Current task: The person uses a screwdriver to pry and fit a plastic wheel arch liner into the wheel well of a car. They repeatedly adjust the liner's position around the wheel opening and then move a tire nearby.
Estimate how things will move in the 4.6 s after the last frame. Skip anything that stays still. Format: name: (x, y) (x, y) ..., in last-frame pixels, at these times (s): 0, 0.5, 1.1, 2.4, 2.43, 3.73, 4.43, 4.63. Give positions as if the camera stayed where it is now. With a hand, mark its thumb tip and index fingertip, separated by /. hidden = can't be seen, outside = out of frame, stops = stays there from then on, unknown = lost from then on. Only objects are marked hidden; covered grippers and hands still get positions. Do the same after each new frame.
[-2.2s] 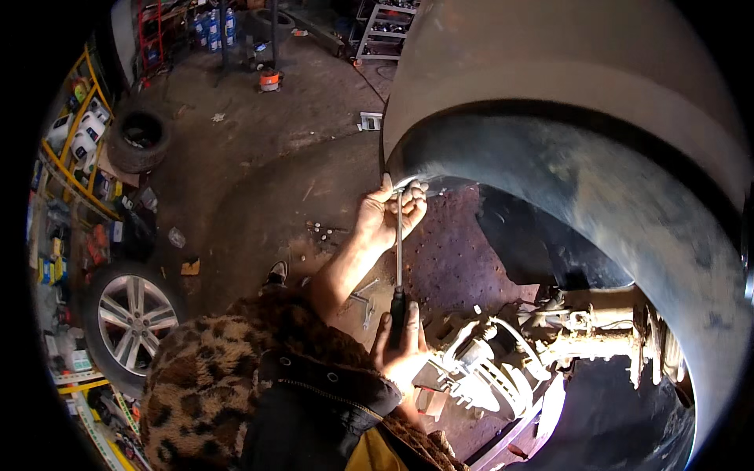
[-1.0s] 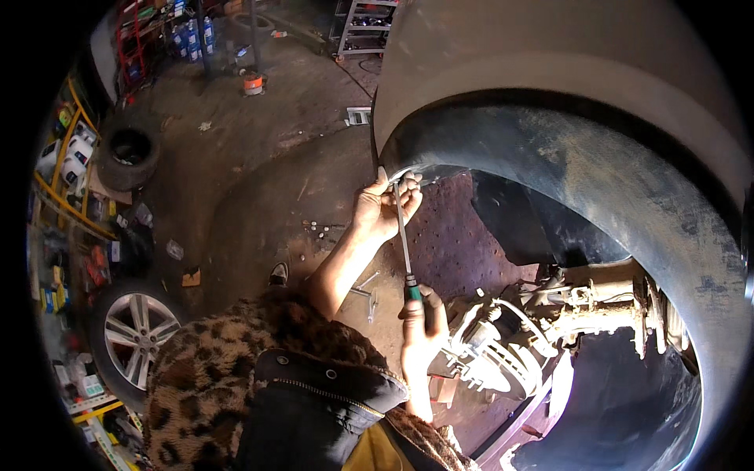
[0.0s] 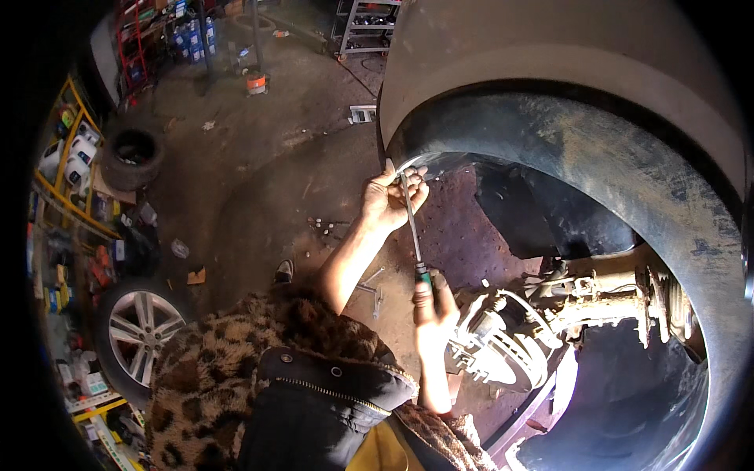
green-handled screwdriver: (418, 253) (421, 251) (434, 247) (442, 241) (445, 243) (430, 237) (464, 264) (446, 247)
left hand: (387, 160)/(413, 171) (387, 159)/(413, 172) (395, 162)/(429, 175) (398, 169)/(426, 188) (403, 173)/(427, 194) (422, 116)/(417, 73) (629, 147)/(631, 41) (654, 191)/(669, 46)
right hand: (427, 285)/(434, 276) (425, 284)/(435, 270) (456, 273)/(445, 283) (454, 274)/(463, 265) (455, 277)/(465, 269) (445, 265)/(446, 270) (446, 321)/(455, 296) (431, 304)/(443, 282)

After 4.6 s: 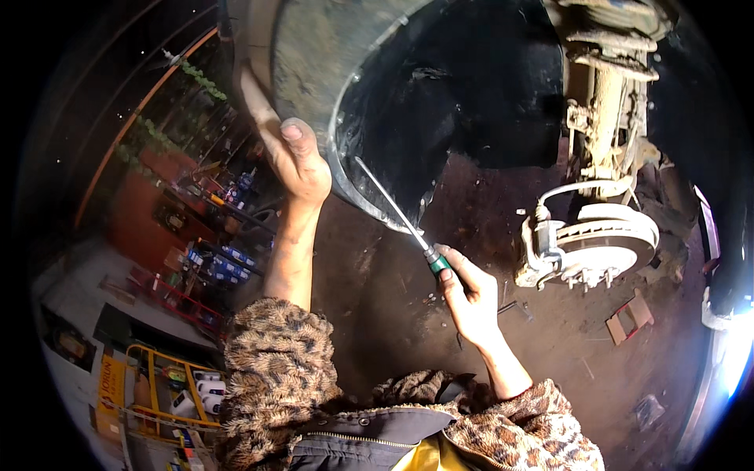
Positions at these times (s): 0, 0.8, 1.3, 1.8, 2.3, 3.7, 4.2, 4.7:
green-handled screwdriver: (412, 231) (423, 203) (425, 194) (445, 202) (484, 181) (518, 151) (496, 70) (466, 50)
left hand: (291, 122)/(241, 72) (281, 117)/(240, 68) (296, 113)/(241, 63) (377, 58)/(236, 19) (415, 28)/outside unknown
right hand: (444, 271)/(442, 250) (462, 253)/(461, 223) (463, 245)/(466, 211) (481, 252)/(484, 222) (518, 265)/(539, 218) (541, 243)/(549, 202) (489, 128)/(552, 98) outside

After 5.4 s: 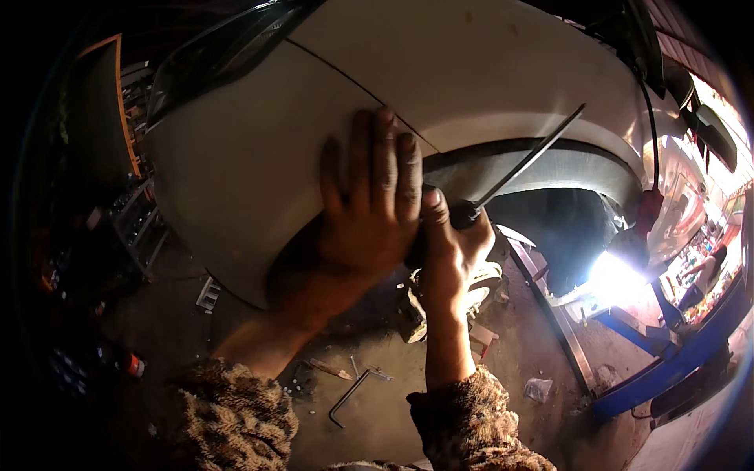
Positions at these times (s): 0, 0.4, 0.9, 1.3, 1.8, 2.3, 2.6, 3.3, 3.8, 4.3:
green-handled screwdriver: (501, 185) (492, 182) (506, 185) (532, 306) (483, 238) (548, 296) (562, 240) (516, 177) (519, 180) (407, 231)
left hand: (409, 174)/(403, 131) (359, 274)/(352, 241) (365, 214)/(355, 202) (360, 236)/(364, 219) (368, 227)/(368, 220) (355, 228)/(353, 216) (357, 208)/(356, 205) (317, 265)/(294, 250) (298, 296)/(316, 307) (309, 267)/(319, 292)
right hand: (430, 187)/(428, 194) (426, 190)/(427, 203) (434, 198)/(440, 208) (555, 285)/(514, 275) (554, 228)/(464, 191) (606, 330)/(532, 267) (541, 177)/(513, 191) (442, 180)/(448, 182) (451, 177)/(455, 183) (338, 232)/(387, 221)

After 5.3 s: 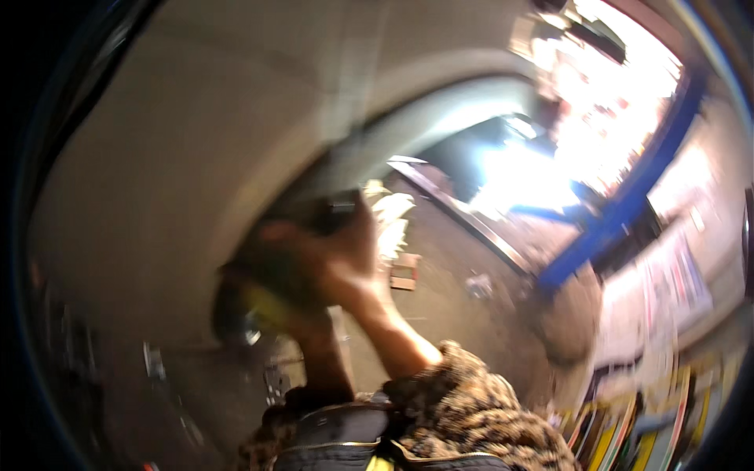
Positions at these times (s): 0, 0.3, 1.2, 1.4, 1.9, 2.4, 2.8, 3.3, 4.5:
green-handled screwdriver: (344, 177) (391, 146) (433, 156) (402, 157) (387, 154) (375, 240) (375, 248) (374, 243) (614, 196)
left hand: (230, 268)/(262, 223) (254, 278)/(271, 214) (287, 287)/(342, 281) (278, 263)/(343, 260) (274, 221)/(299, 179) (272, 224)/(283, 176) (274, 224)/(280, 173) (282, 214)/(297, 166) (271, 210)/(281, 173)
right hand: (269, 232)/(308, 191) (304, 209)/(338, 182) (383, 187)/(387, 163) (342, 178)/(362, 168) (351, 207)/(359, 207) (389, 291)/(385, 263) (408, 311)/(392, 268) (415, 309)/(393, 267) (608, 172)/(589, 155)

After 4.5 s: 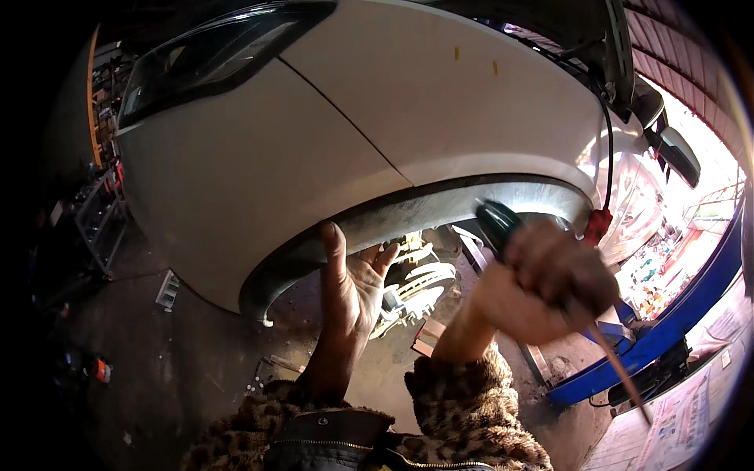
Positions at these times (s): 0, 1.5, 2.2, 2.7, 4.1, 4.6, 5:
green-handled screwdriver: (571, 304) (340, 313) (317, 258) (287, 326) (320, 346) (322, 377) (329, 430)
left hand: (320, 230)/(341, 207) (289, 210)/(342, 246) (302, 207)/(290, 272) (307, 202)/(276, 261) (321, 212)/(297, 260) (321, 216)/(298, 265) (330, 217)/(301, 262)
right hand: (575, 281)/(553, 261) (327, 333)/(321, 332) (298, 265)/(292, 270) (276, 323)/(271, 323) (313, 333)/(306, 335) (308, 372)/(301, 375) (321, 440)/(318, 445)

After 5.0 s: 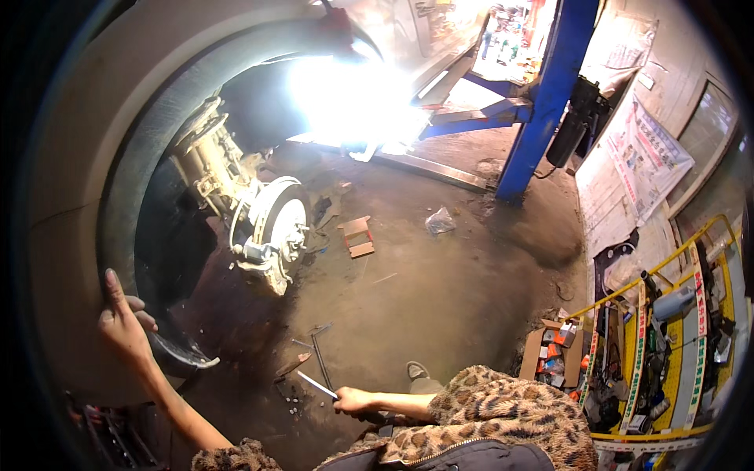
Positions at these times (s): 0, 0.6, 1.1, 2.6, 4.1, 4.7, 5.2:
green-handled screwdriver: (330, 393) (372, 383) (383, 372) (229, 241) (120, 141) (196, 216) (204, 267)
left hand: (108, 272)/(137, 314) (100, 278)/(131, 313) (100, 279)/(131, 310) (122, 278)/(164, 282) (119, 245)/(149, 203) (92, 127)/(66, 137) unknown
right hand: (333, 407)/(337, 412) (378, 390)/(377, 392) (386, 377)/(380, 377) (250, 315)/(263, 266) (121, 189)/(123, 172) (187, 248)/(204, 248) (231, 276)/(221, 273)

